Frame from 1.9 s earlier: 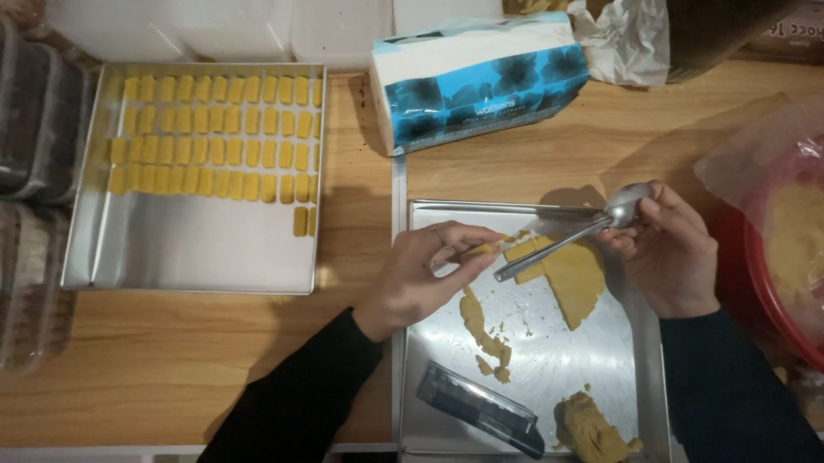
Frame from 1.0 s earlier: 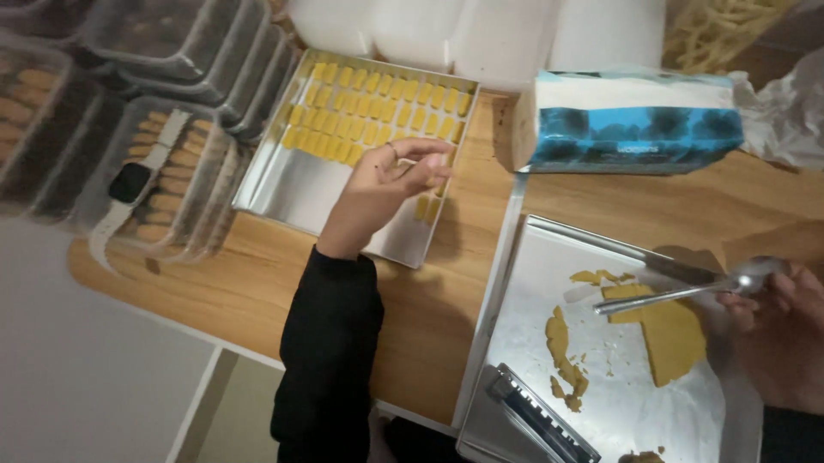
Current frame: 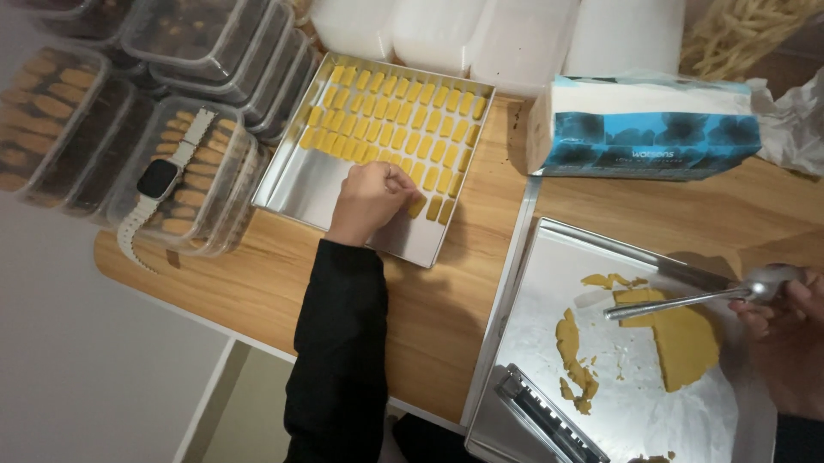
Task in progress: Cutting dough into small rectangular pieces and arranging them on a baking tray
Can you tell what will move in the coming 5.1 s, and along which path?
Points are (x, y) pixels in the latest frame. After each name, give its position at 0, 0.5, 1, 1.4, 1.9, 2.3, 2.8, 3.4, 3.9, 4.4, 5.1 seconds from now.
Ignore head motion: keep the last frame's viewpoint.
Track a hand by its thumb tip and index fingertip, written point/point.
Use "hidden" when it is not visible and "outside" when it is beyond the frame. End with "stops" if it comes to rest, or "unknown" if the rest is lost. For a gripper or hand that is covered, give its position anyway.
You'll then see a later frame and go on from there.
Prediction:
metal spoon: (708, 297) (711, 297) (707, 298) (710, 298) (712, 298) (712, 297) (711, 297) (753, 297) (743, 295) (785, 308) (781, 331)
left hand: (417, 193)/(414, 198) (410, 190)/(411, 207) (424, 194)/(413, 206) (426, 195)/(410, 208) (419, 204)/(419, 202) (421, 223)/(414, 201) (420, 219)/(413, 199) (447, 159)/(438, 156) (670, 308)/(657, 316) (677, 307)/(660, 324) (636, 288)/(636, 288)
right hand: (791, 287)/(793, 281) (790, 288)/(798, 288) (790, 289)/(789, 290) (791, 290)/(791, 289) (795, 288)/(793, 287) (794, 287)/(793, 296) (795, 288)/(796, 288) outside/(819, 288) outside/(816, 281) (722, 310)/(702, 300) (713, 311)/(704, 319)

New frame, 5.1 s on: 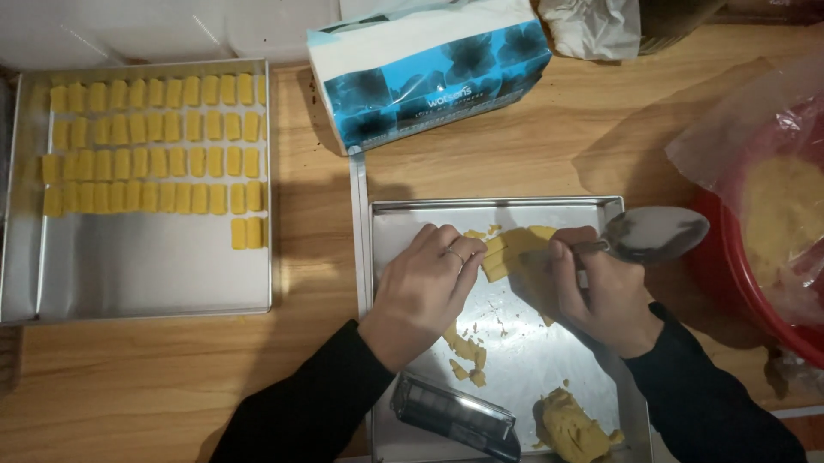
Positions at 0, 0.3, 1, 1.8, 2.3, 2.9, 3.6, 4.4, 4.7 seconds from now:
metal spoon: (615, 243) (612, 245) (607, 248) (594, 252) (597, 246) (598, 240) (596, 234) (589, 260) (585, 262)
right hand: (557, 244)/(554, 253) (555, 244)/(553, 260) (552, 246)/(545, 253) (555, 257)/(547, 263) (535, 249)/(543, 265) (539, 243)/(540, 263) (540, 241)/(546, 263) (535, 253)/(541, 277) (537, 257)/(541, 279)

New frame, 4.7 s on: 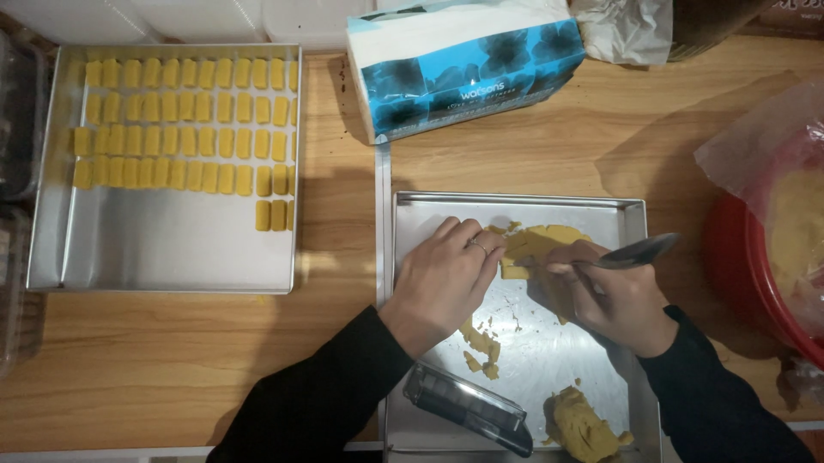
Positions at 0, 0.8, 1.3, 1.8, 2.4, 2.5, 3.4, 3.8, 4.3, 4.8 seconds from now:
metal spoon: (606, 261) (605, 268) (643, 242) (639, 247) (658, 262) (657, 263) (641, 264) (646, 261) (641, 257) (634, 254)
left hand: (500, 253)/(496, 248) (498, 251)/(495, 249) (500, 251)/(500, 247) (499, 255)/(503, 251) (511, 281)/(516, 267) (514, 285)/(514, 266) (508, 282)/(509, 267) (511, 285)/(504, 272) stops
right hand: (558, 254)/(560, 276) (556, 260)/(556, 277) (585, 251)/(577, 276) (638, 238)/(601, 246) (640, 258)/(613, 272) (638, 257)/(609, 282) (629, 252)/(603, 260) (633, 250)/(605, 265) (623, 249)/(598, 263) (614, 246)/(589, 260)

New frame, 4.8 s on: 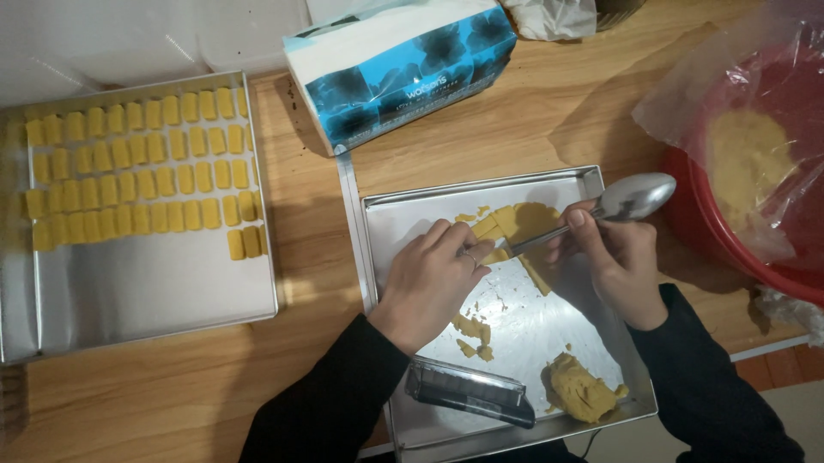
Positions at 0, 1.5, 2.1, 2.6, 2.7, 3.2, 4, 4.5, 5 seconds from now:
metal spoon: (594, 216) (581, 217) (583, 209) (583, 210) stops
left hand: (491, 270)/(482, 254) (486, 274)/(480, 257) (501, 283)/(497, 217) (496, 261)/(490, 230) (497, 260)/(491, 231) (494, 256)/(492, 233) (497, 255)/(490, 233) (501, 263)/(491, 218) (509, 292)/(510, 225)
right hand: (574, 212)/(555, 230) (564, 217)/(544, 230) (580, 204)/(554, 216) (587, 208)/(550, 213) (587, 208)/(549, 212) (583, 218)/(546, 210) (601, 202)/(569, 201) (604, 196)/(571, 199) (610, 194)/(577, 205)

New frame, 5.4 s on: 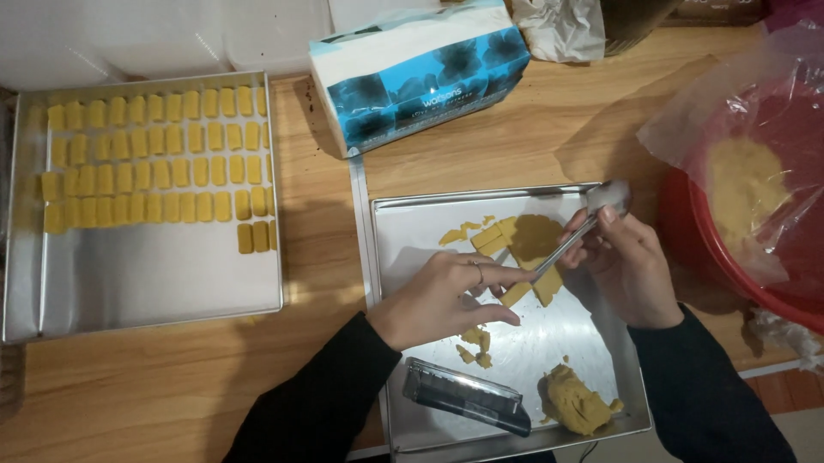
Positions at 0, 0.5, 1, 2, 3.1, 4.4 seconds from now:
metal spoon: (582, 230) (576, 235) (567, 240) (581, 220) (574, 223) (568, 231)
small rectangular dough piece: (515, 293) (514, 307) (511, 325) (496, 242) (484, 246) (479, 254)
left hand: (517, 326)/(535, 278) (516, 350)/(546, 294) (511, 356)/(529, 313) (497, 255)/(495, 231) (494, 256)/(495, 233) (501, 266)/(496, 234)
right hand: (604, 214)/(572, 229) (594, 222)/(562, 236) (582, 226)/(546, 249) (631, 204)/(596, 205) (631, 204)/(594, 203) (614, 215)/(574, 207)

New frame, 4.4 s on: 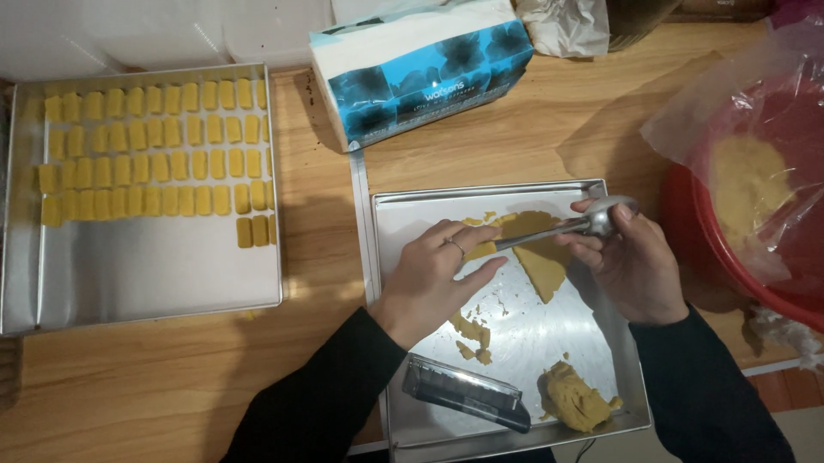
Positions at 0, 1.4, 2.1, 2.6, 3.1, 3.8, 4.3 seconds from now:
right hand: (617, 211)/(577, 203) (626, 205)/(586, 200) (628, 205)/(585, 200) (628, 204)/(585, 199) (629, 203)/(589, 198) stops

